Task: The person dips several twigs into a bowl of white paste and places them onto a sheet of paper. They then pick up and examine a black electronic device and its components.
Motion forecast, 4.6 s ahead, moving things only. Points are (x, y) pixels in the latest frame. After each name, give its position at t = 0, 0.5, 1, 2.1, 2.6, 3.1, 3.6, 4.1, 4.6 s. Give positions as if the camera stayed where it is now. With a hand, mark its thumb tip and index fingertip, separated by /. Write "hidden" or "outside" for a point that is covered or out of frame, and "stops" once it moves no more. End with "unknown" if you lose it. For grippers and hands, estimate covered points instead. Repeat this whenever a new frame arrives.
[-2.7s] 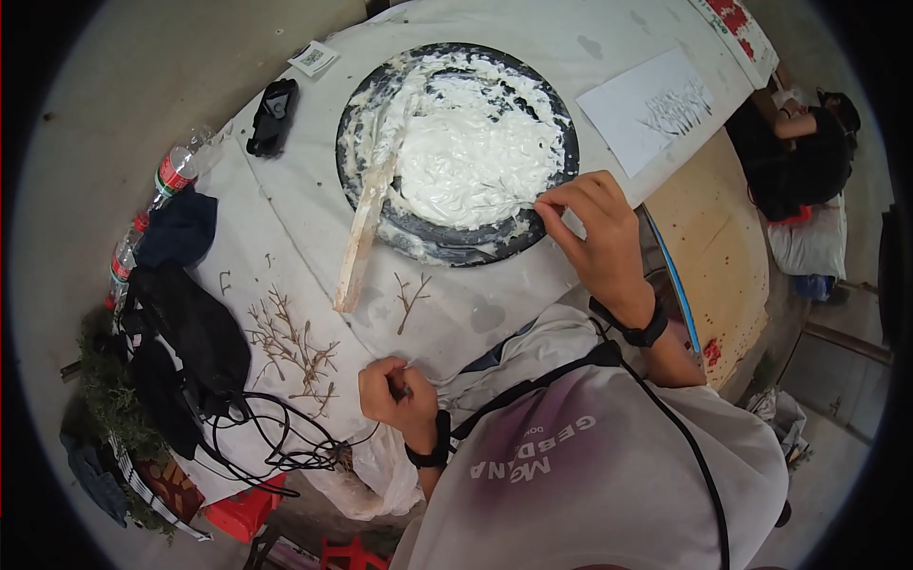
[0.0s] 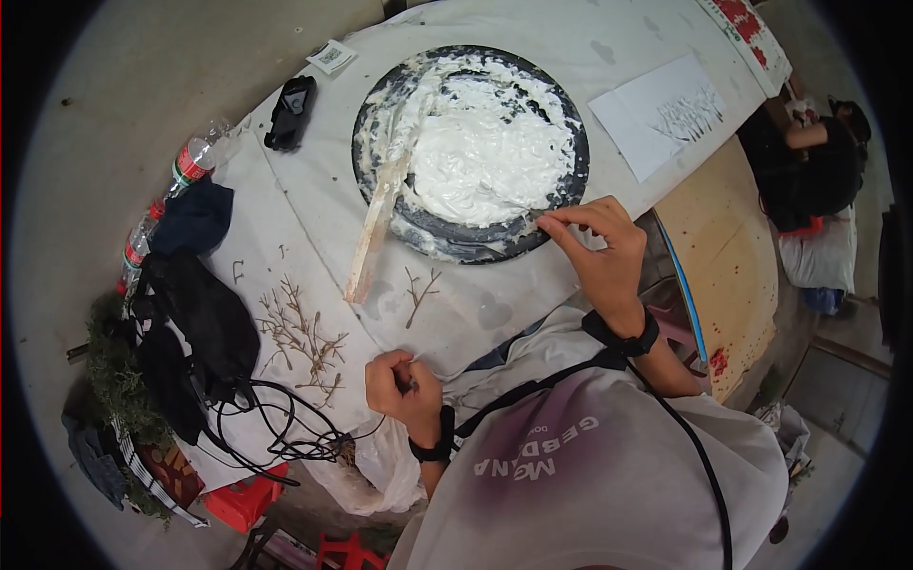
small branched twig: (511, 208) (513, 209) (518, 210) (532, 182) (516, 203) (511, 203) (537, 174) (545, 161) (558, 158)
right hand: (547, 224)/(553, 214) (550, 225)/(556, 214) (556, 219)/(563, 206) (573, 200)/(572, 191) (554, 222)/(558, 209) (553, 228)/(554, 213) (576, 195)/(581, 183) (583, 186)/(580, 176) (594, 179)/(590, 172)

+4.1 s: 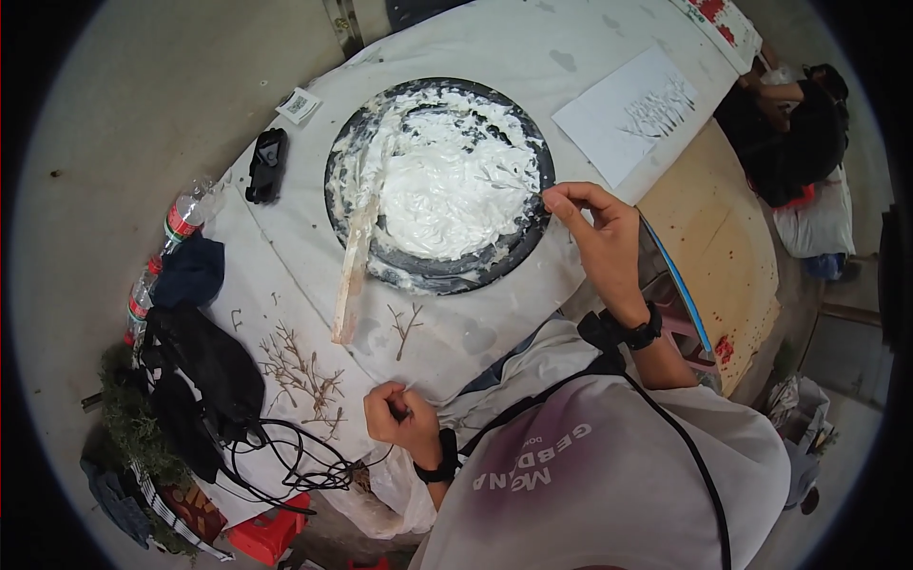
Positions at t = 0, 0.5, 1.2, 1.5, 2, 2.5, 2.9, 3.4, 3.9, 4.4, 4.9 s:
small branched twig: (511, 184) (523, 179) (684, 95) (685, 84) (665, 86) hidden hidden hidden hidden hidden hidden
small branched twig: (404, 329) (404, 329) (404, 329) (404, 329) (404, 329) (404, 329) (404, 329) (407, 316) (406, 324) (441, 296) (513, 205)
left hand: (397, 394)/(399, 389) (394, 395)/(396, 390) (380, 389)/(383, 388) (378, 390)/(381, 390) (377, 393)/(379, 391) (356, 398)/(336, 400) (347, 395)/(318, 386) (389, 383)/(387, 377) (409, 349)/(401, 350) (454, 324)/(458, 314) (465, 333)/(458, 325)
right hand: (551, 203)/(548, 193) (561, 194)/(558, 188) (702, 110)/(696, 112) (698, 95)/(697, 99) (686, 95)/(687, 98) (700, 104)/(698, 80) (460, 351)/(438, 330) (421, 359)/(423, 348) (451, 353)/(458, 342) (486, 340)/(477, 315) (558, 231)/(555, 214)

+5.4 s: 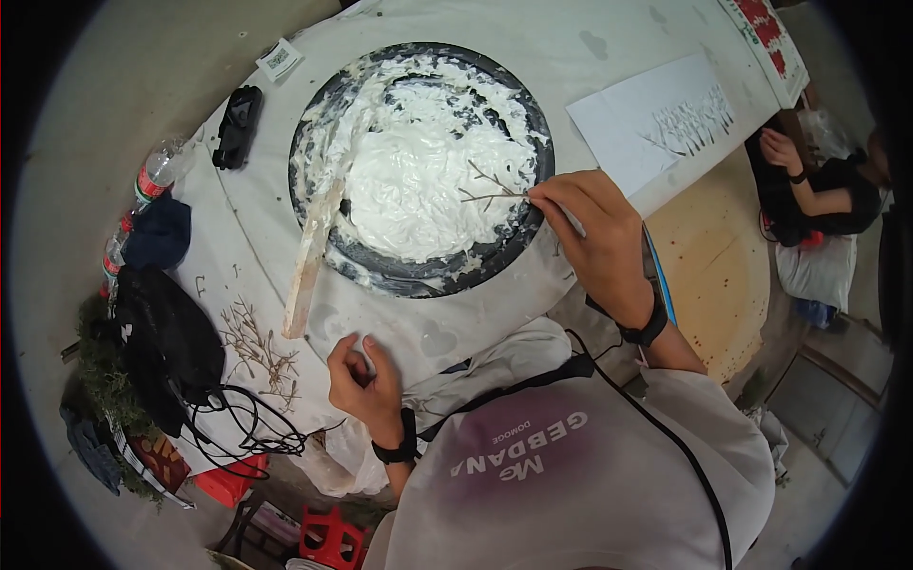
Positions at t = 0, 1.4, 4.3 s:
small branched twig: (496, 191) (504, 182) (489, 217)
right hand: (547, 201)/(544, 187) (550, 182)/(550, 167) (536, 226)/(538, 218)

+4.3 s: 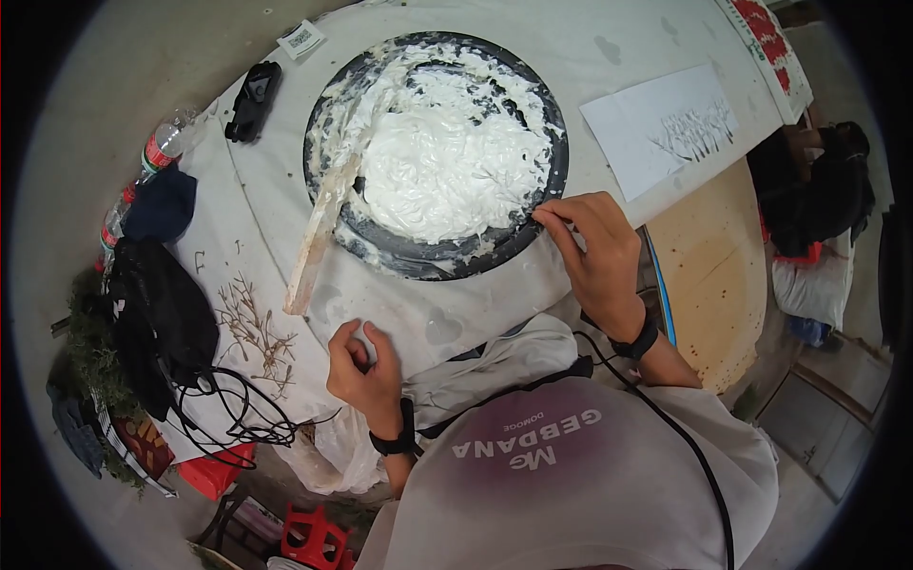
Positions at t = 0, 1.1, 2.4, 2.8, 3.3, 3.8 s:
small branched twig: (502, 204) (531, 184) (514, 115) (388, 101) (370, 151) (361, 174)
right hand: (547, 216)/(550, 208) (578, 191)/(584, 185) (571, 112)/(567, 105) (435, 80)/(438, 75) (421, 114)/(425, 105) (415, 147)/(421, 133)

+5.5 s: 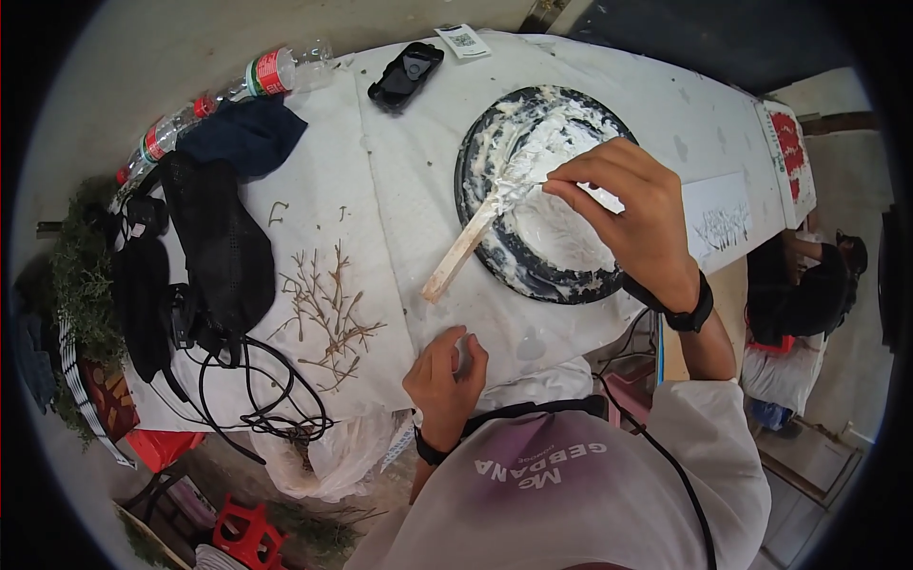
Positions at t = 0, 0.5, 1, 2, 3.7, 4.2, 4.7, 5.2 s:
small branched twig: (509, 187) (506, 195) (517, 183) (566, 169) (725, 214) hidden hidden hidden
right hand: (556, 190)/(561, 177) (560, 191)/(562, 189) (566, 183)/(566, 189) (620, 174)/(605, 179) (741, 226)/(739, 231) (752, 250)/(748, 221) (470, 392)/(441, 368) (370, 362)/(363, 350)

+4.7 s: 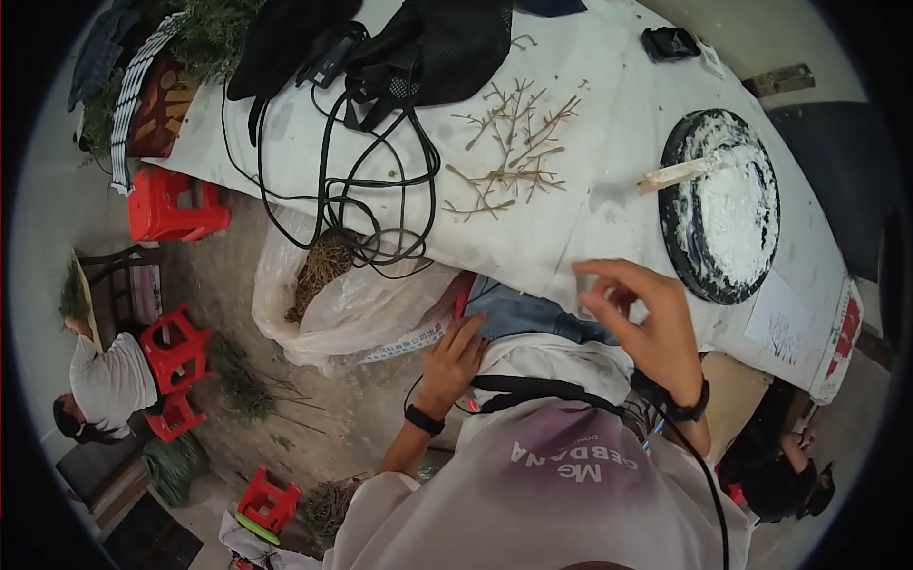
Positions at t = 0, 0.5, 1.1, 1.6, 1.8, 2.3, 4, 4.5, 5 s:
small black device component: hidden hidden hidden hidden hidden hidden (638, 32) (683, 23) (764, 388)
left hand: (480, 340)/(477, 337) (474, 373)/(471, 358) (481, 360)/(479, 337) (459, 339)/(455, 326) (458, 334)/(459, 330) (458, 325)/(466, 316) (625, 37)/(656, 35) (679, 39)/(694, 33) (780, 374)/(766, 386)
right hand: (594, 304)/(585, 263) (509, 220)/(511, 205) (528, 225)/(536, 216) (660, 295)/(670, 291) (734, 302)/(735, 291) (689, 56)/(695, 53) unknown

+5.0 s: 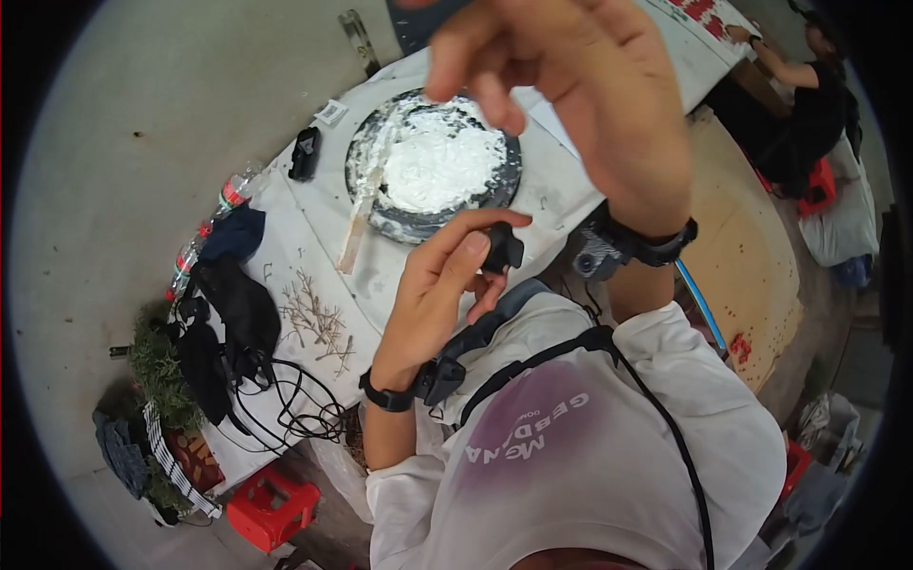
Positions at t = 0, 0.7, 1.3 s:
left hand: (476, 232)/(522, 230) (521, 244)/(517, 269) (510, 237)/(516, 259)
right hand: outside/(411, 3) (383, 184)/(398, 176) (406, 176)/(422, 177)

